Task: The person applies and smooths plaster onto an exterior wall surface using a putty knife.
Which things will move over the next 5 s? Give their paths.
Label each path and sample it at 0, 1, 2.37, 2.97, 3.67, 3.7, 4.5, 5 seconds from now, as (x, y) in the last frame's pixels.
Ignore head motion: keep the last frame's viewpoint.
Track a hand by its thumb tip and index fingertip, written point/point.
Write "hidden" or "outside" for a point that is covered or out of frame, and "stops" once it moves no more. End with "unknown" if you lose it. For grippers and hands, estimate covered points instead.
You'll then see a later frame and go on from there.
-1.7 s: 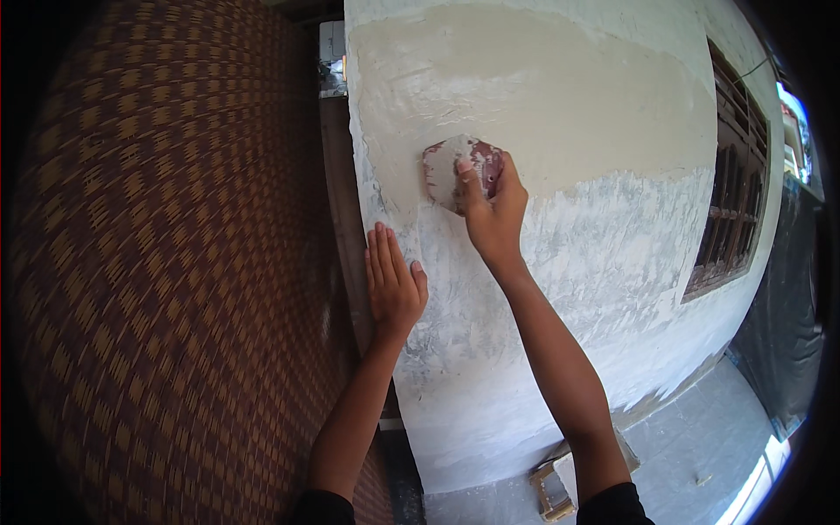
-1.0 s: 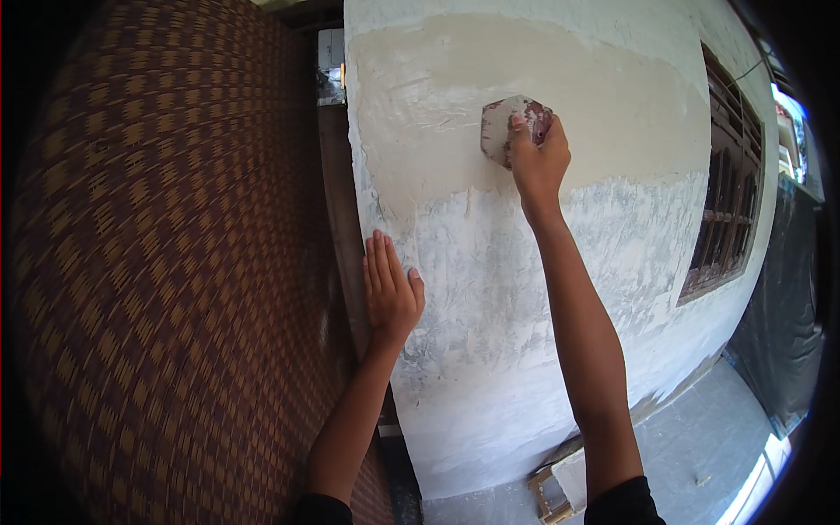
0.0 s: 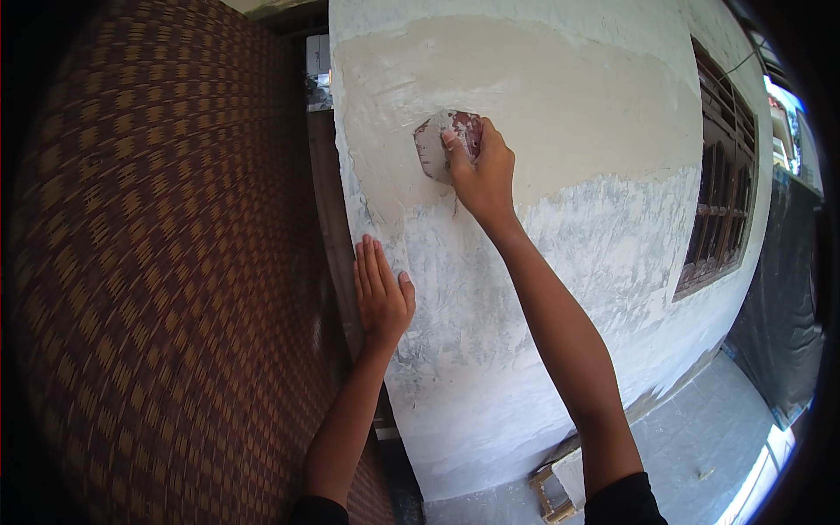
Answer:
red plaster-covered putty knife: (449, 144) (512, 126) (449, 150) (568, 154) (574, 179) (554, 178) (401, 215) (515, 199)
right hand: (451, 135)/(465, 127) (520, 109)/(522, 116) (450, 143)/(466, 135) (567, 141)/(571, 146) (572, 163)/(568, 168) (565, 164)/(561, 168) (405, 210)/(420, 199) (522, 187)/(524, 190)

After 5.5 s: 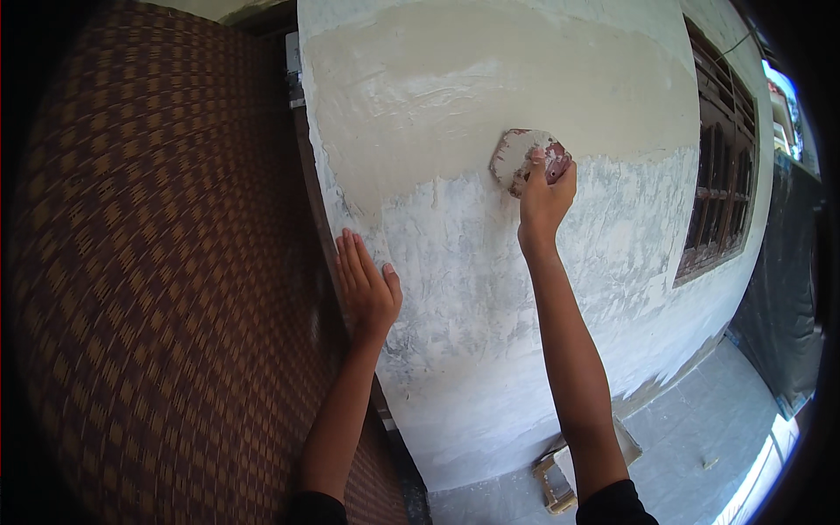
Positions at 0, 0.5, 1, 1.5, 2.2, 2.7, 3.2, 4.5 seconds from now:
red plaster-covered putty knife: (530, 161) (476, 155) (377, 193) (568, 195) (539, 319) (581, 393) (621, 444) (611, 448)
left hand: (384, 265)/(354, 235) (375, 267)/(346, 238) (378, 266)/(349, 237) (371, 269)/(338, 244) (448, 346)/(427, 321) (527, 408)/(518, 393) (577, 473)/(567, 466) (581, 501)/(560, 496)
right hand: (527, 146)/(533, 151) (478, 141)/(490, 142) (376, 192)/(391, 179) (580, 184)/(575, 185) (549, 309)/(541, 306) (589, 385)/(583, 381) (628, 433)/(621, 437) (611, 445)/(613, 443)

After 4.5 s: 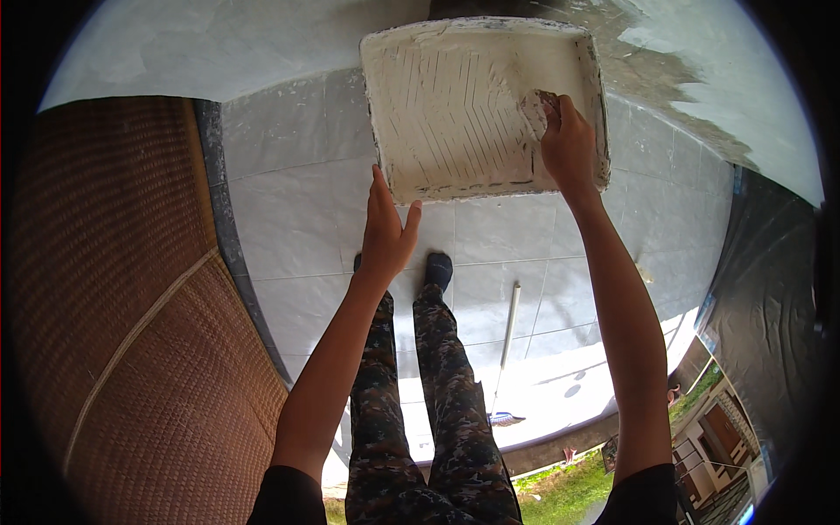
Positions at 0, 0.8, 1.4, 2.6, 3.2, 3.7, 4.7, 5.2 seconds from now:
red plaster-covered putty knife: (542, 115) (525, 156) (515, 147) hidden hidden hidden hidden hidden
right hand: (547, 106)/(552, 107) (533, 149)/(529, 142) (507, 141)/(497, 137) unknown

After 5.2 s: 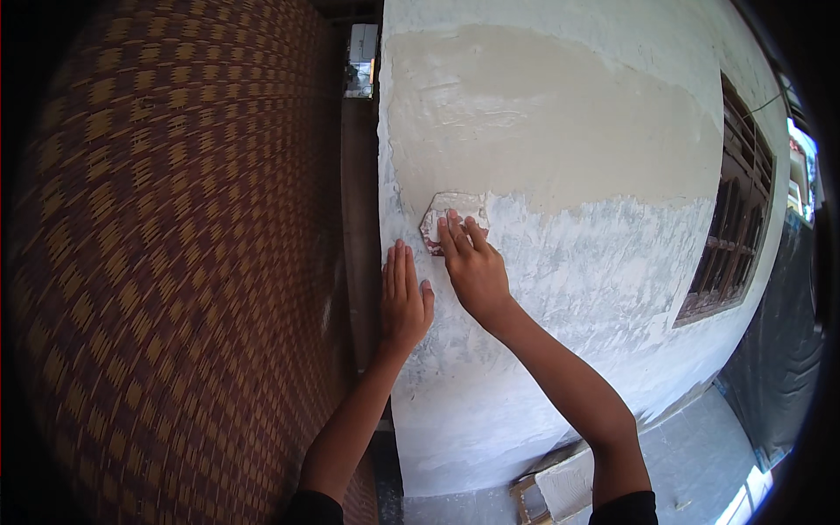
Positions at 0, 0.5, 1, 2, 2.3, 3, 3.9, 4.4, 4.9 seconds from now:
red plaster-covered putty knife: (454, 222) (456, 247) (470, 313) (463, 214) (463, 211) (538, 203) (488, 186) (592, 217) (600, 201)
left hand: (423, 284)/(406, 248) (411, 285)/(402, 253) (415, 268)/(406, 235) unknown
right hand: (459, 251)/(446, 218) (460, 272)/(446, 244) (473, 339)/(464, 312) (458, 209)/(476, 210) (458, 205)/(478, 201) (537, 192)/(550, 194) (487, 183)/(504, 177) (598, 204)/(601, 200) (603, 189)/(608, 188)

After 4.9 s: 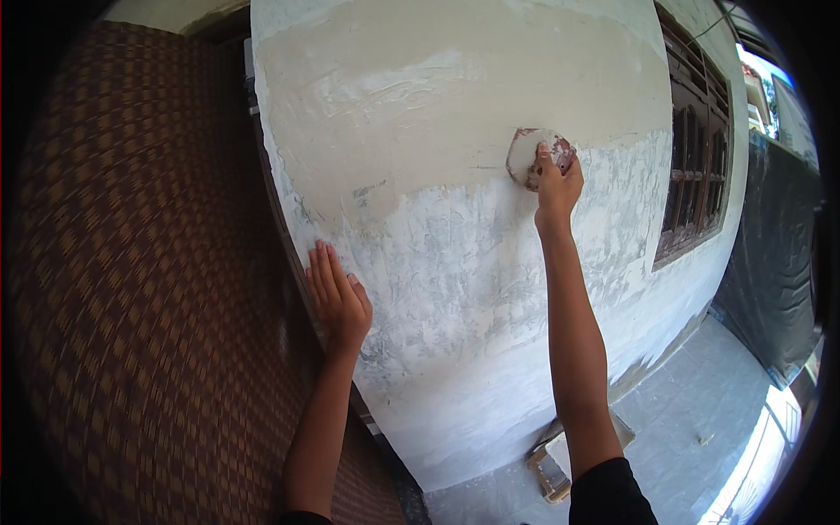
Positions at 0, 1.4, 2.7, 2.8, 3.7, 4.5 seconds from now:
red plaster-covered putty knife: (541, 159) (490, 171) (406, 197) (382, 215) (512, 149) (516, 164)
right hand: (541, 146)/(548, 143) (493, 152)/(492, 158) (403, 194)/(422, 189) (384, 216)/(401, 202) (516, 136)/(519, 136) (518, 152)/(524, 153)

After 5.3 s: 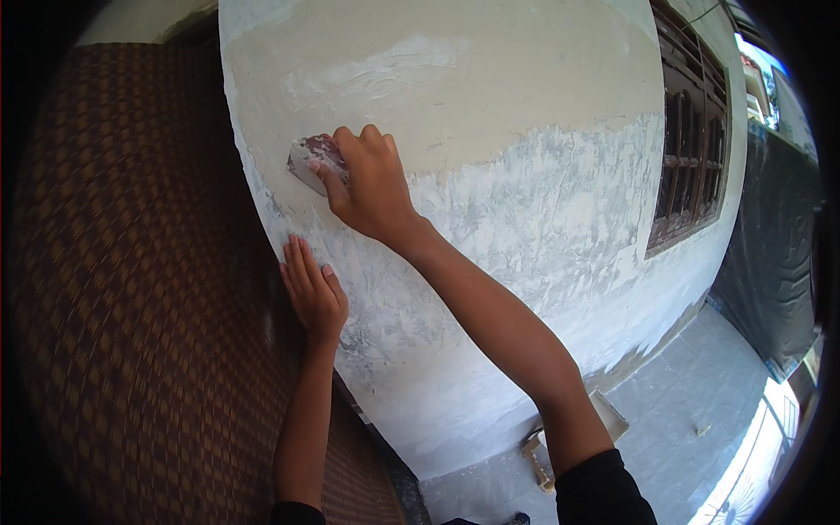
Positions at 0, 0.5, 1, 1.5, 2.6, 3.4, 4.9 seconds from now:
red plaster-covered putty knife: (319, 163) (460, 145) (475, 143) (406, 149) (561, 173) (577, 340) (597, 424)
right hand: (335, 160)/(349, 142) (471, 137)/(481, 133) (479, 133)/(487, 131) (412, 140)/(422, 133) (569, 163)/(565, 160) (585, 330)/(578, 324) (596, 423)/(597, 421)

